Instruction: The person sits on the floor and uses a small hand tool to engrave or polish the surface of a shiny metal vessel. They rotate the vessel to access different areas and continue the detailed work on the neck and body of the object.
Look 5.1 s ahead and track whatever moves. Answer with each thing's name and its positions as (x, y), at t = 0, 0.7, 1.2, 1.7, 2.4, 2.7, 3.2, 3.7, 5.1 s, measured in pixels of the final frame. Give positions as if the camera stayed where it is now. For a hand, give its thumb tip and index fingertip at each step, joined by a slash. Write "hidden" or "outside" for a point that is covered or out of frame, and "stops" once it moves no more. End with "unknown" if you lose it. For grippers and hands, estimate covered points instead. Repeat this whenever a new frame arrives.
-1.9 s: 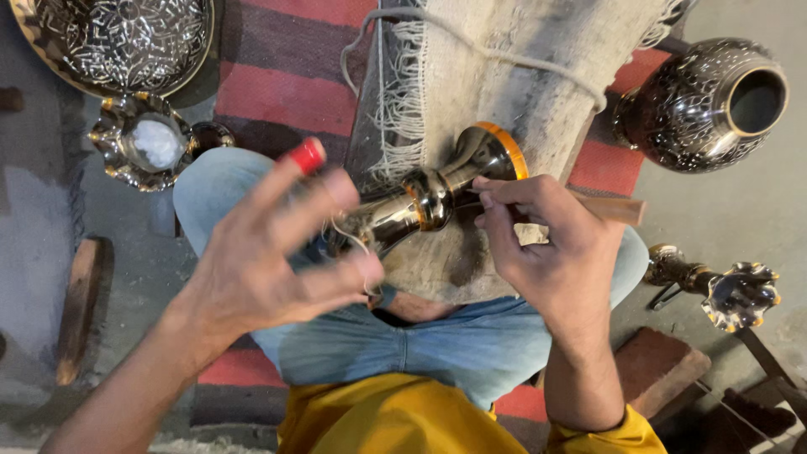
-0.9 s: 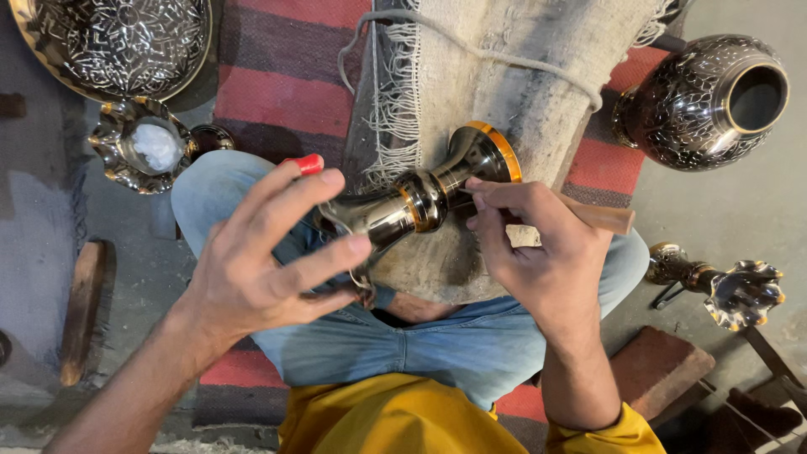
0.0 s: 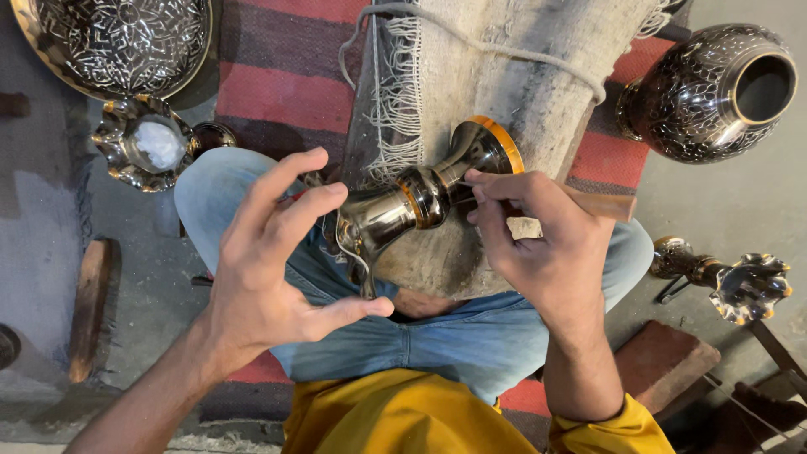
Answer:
engraving tool with wooden handle: (576, 199) (573, 187) (574, 189) (576, 196) (577, 200) (576, 203) (574, 200) (573, 201) (498, 256)
left hand: (384, 312)/(337, 189) (366, 276)/(403, 282) (370, 281)/(385, 273) (369, 305)/(367, 240) (374, 317)/(352, 208) (358, 276)/(383, 271) (363, 286)/(377, 272) (375, 300)/(366, 249) (396, 296)/(332, 227)
right hand: (486, 190)/(489, 189) (480, 190)/(487, 182) (481, 193)/(486, 185) (486, 195)/(489, 189) (487, 195)/(488, 192) (487, 195)/(490, 192) (487, 193)/(488, 188) (487, 194)/(486, 190) (453, 247)/(492, 247)

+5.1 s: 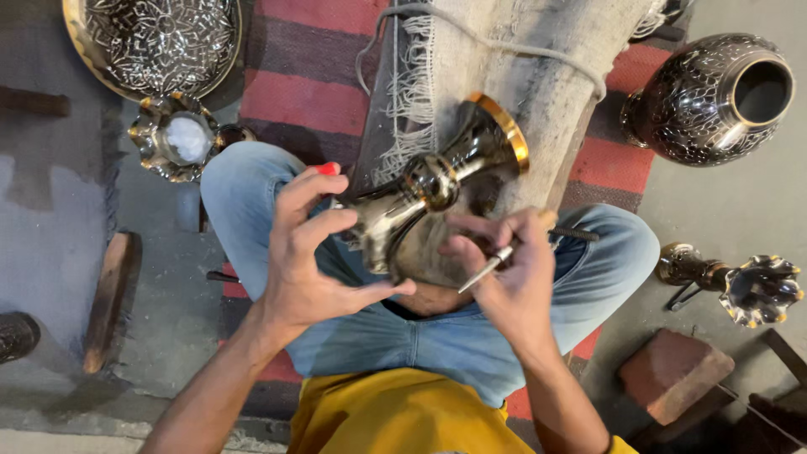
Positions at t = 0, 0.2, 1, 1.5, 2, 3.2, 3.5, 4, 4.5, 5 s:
shiny dark metal vase with fluted mouth and gold-rimmed base: (431, 183) (440, 178) (555, 173) (552, 176) (555, 185) (554, 186) (555, 185) (554, 189) (561, 213) (561, 214)
engraving tool with wooden handle: (506, 251) (490, 240) (631, 167) (628, 193) (705, 244) (679, 263) (675, 262) (670, 275) (689, 287) (683, 295)
left hand: (405, 287)/(346, 212) (408, 292)/(352, 211) (434, 278)/(414, 215) (457, 220)/(497, 166) (479, 273)/(493, 200) (501, 251)/(525, 233) (499, 260)/(518, 225) (503, 266)/(512, 226) (501, 295)/(523, 232) (507, 301)/(522, 219)
right hand: (461, 242)/(499, 242) (439, 233)/(484, 226) (569, 209)/(594, 150) (561, 205)/(594, 145) (588, 219)/(598, 213) (581, 229)/(579, 221) (578, 228)/(576, 221) (577, 227)/(578, 224) (587, 245)/(589, 242) (588, 251)/(589, 245)

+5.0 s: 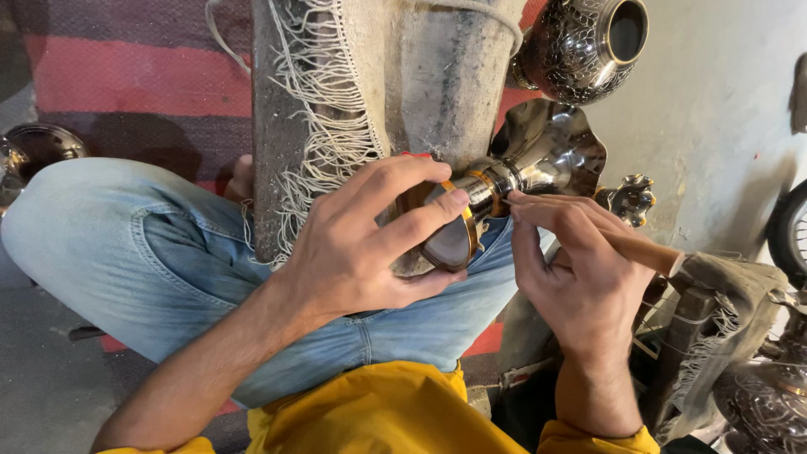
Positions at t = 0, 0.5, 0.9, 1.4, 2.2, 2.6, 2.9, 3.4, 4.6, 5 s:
engraving tool with wooden handle: (610, 240) (609, 232) (608, 236) (609, 234) (610, 228) (605, 230) (604, 236) (606, 224) (592, 249) (594, 250)
left hand: (456, 276)/(465, 198) (438, 246)/(479, 233) (452, 257)/(481, 219) (444, 246)/(490, 235) (446, 243)/(496, 229) (440, 261)/(480, 212) (441, 266)/(478, 201) (453, 251)/(505, 213) (439, 243)/(472, 229) (434, 242)/(471, 231)
right hand: (522, 212)/(525, 208) (518, 204)/(520, 200) (522, 214)/(527, 207) (522, 206)/(526, 201) (527, 203)/(527, 199) (524, 212)/(526, 206) (527, 213)/(529, 208) (527, 199)/(531, 194) (506, 205)/(513, 206) (504, 210)/(513, 209)

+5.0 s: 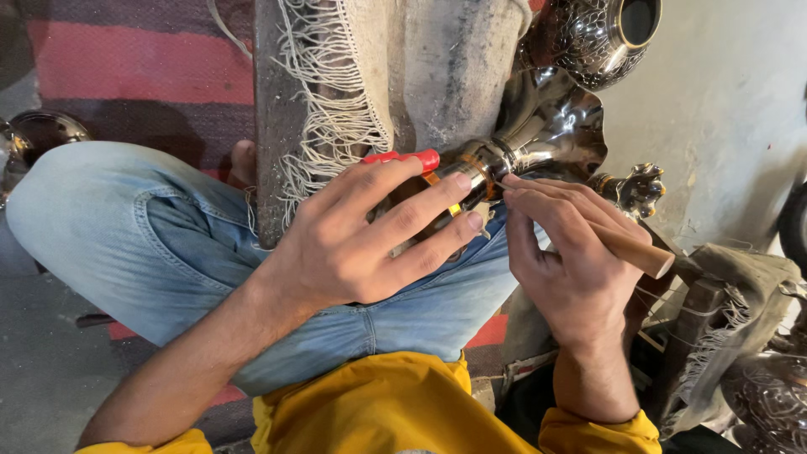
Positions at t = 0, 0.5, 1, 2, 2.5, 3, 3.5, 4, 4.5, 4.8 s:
left hand: (439, 230)/(477, 217) (443, 273)/(475, 214) (457, 278)/(465, 202) (441, 270)/(475, 210) (451, 266)/(480, 210) (455, 268)/(474, 194) (451, 255)/(479, 205) (445, 231)/(482, 221) (446, 266)/(475, 203) (447, 265)/(479, 200)
right hand: (511, 197)/(520, 196) (517, 206)/(524, 203) (518, 210)/(527, 211) (515, 200)/(520, 198) (519, 199)/(522, 197) (523, 204)/(527, 202) stops

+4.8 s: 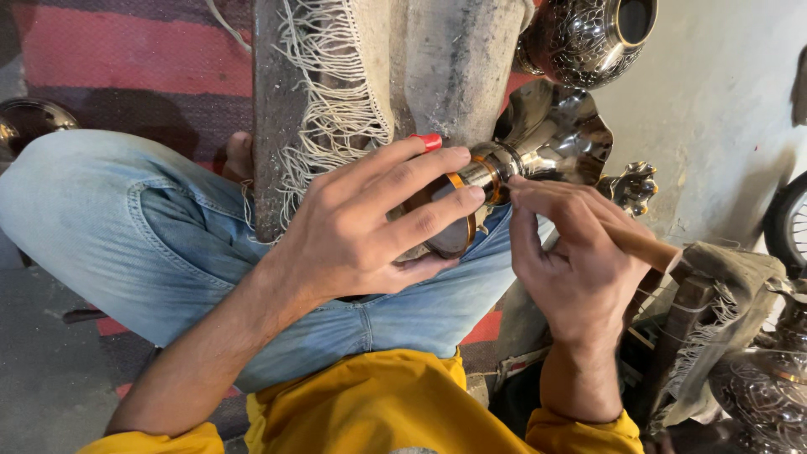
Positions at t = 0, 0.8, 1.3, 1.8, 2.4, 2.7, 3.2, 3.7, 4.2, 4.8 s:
engraving tool with wooden handle: (610, 232) (603, 241) (593, 243) (614, 216) (613, 223) stops
left hand: (445, 260)/(479, 194) (460, 248)/(459, 148) (466, 248)/(452, 137) (437, 215)/(482, 194) (432, 243)/(466, 182) (430, 237)/(467, 180) (433, 237)/(478, 172) (438, 250)/(466, 160) (440, 232)/(480, 199) (431, 227)/(474, 191)
right hand: (521, 200)/(524, 196) (517, 193)/(522, 199) (511, 191)/(516, 195) (519, 179)/(527, 184) (513, 192)/(520, 190) stops

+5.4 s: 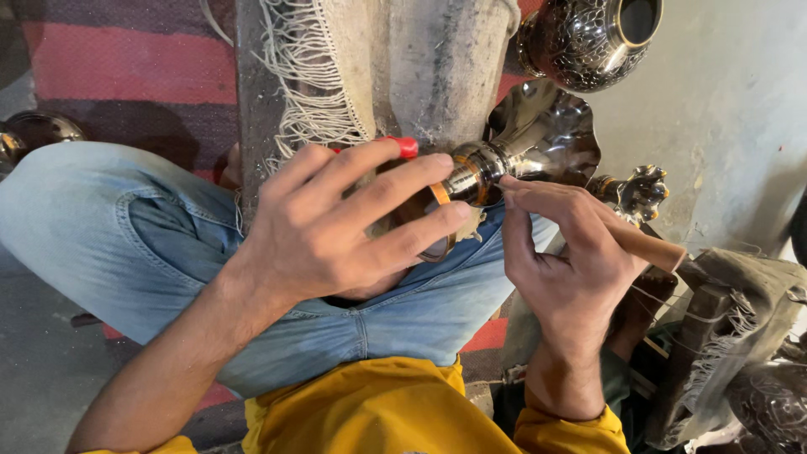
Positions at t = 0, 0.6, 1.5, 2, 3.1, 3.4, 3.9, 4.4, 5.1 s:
shiny dark metal vase with fluted mouth and gold-rimmed base: (485, 168) (483, 169) (484, 168) (485, 170) (487, 169) (486, 169) (487, 168) (485, 169) (453, 180)
engraving tool with wooden handle: (614, 233) (611, 235) (607, 240) (609, 232) (613, 235) (615, 236) (617, 231) (612, 238) (594, 213)
left hand: (441, 242)/(474, 207) (436, 259)/(465, 207) (441, 260)/(450, 178) (435, 243)/(475, 209) (438, 252)/(474, 215) (438, 257)/(455, 178) (434, 248)/(462, 187) (428, 257)/(445, 177) (372, 257)/(382, 199)
right hand: (510, 196)/(519, 202) (511, 197)/(517, 198) (509, 199)/(515, 202) (510, 196)/(517, 200) (513, 195)/(520, 199) (515, 202)/(521, 205) (515, 193)/(522, 200) (511, 198)/(518, 204) (492, 196)/(509, 190)

